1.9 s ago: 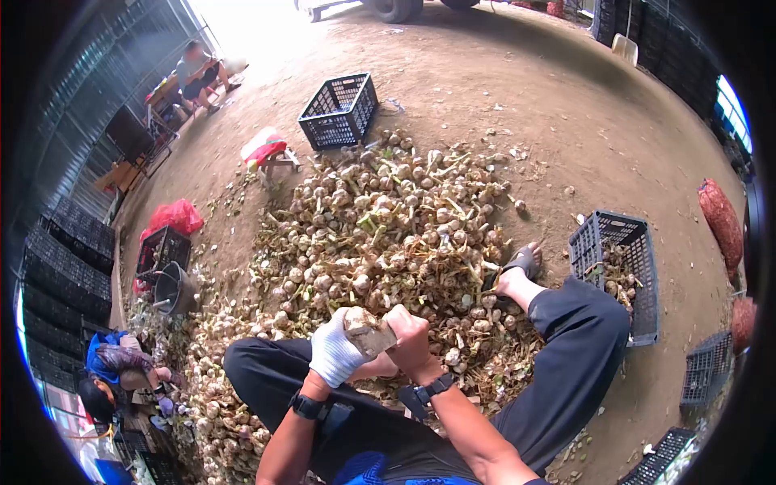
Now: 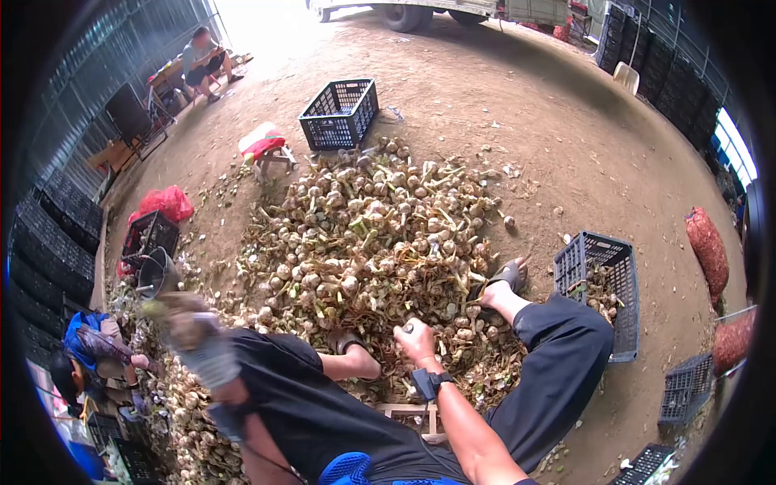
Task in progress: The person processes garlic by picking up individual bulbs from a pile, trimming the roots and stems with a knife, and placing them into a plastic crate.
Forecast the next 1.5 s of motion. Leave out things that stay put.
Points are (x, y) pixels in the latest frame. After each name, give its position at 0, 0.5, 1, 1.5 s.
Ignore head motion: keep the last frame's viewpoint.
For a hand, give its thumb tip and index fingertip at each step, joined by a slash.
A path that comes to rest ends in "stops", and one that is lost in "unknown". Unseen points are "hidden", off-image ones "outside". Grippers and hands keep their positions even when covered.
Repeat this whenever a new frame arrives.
knife: (409, 327) (373, 246) (391, 254) (400, 247)
garlic bulb: hidden hidden (373, 269) (313, 314)
left hand: (168, 340)/(177, 302) (190, 327)/(212, 291) (229, 318)/(249, 301) (317, 316)/(320, 300)
right hand: (395, 328)/(406, 333) (373, 269)/(389, 266) (376, 276)/(388, 277) (375, 280)/(388, 275)

